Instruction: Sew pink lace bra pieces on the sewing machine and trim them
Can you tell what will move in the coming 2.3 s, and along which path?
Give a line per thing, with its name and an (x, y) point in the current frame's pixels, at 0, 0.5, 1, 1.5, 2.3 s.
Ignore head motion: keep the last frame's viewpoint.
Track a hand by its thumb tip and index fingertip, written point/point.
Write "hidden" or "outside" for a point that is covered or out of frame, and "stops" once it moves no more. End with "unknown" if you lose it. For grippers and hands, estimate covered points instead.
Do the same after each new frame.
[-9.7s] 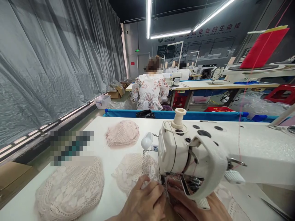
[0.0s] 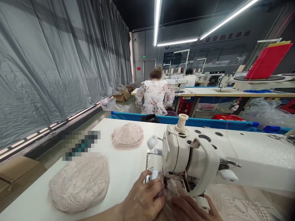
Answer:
pink lace bra cup piece: (171, 200) (172, 204) outside outside outside
left hand: (164, 199)/(167, 194) (166, 198)/(167, 198) (153, 213)/(162, 216) outside (160, 216)/outside

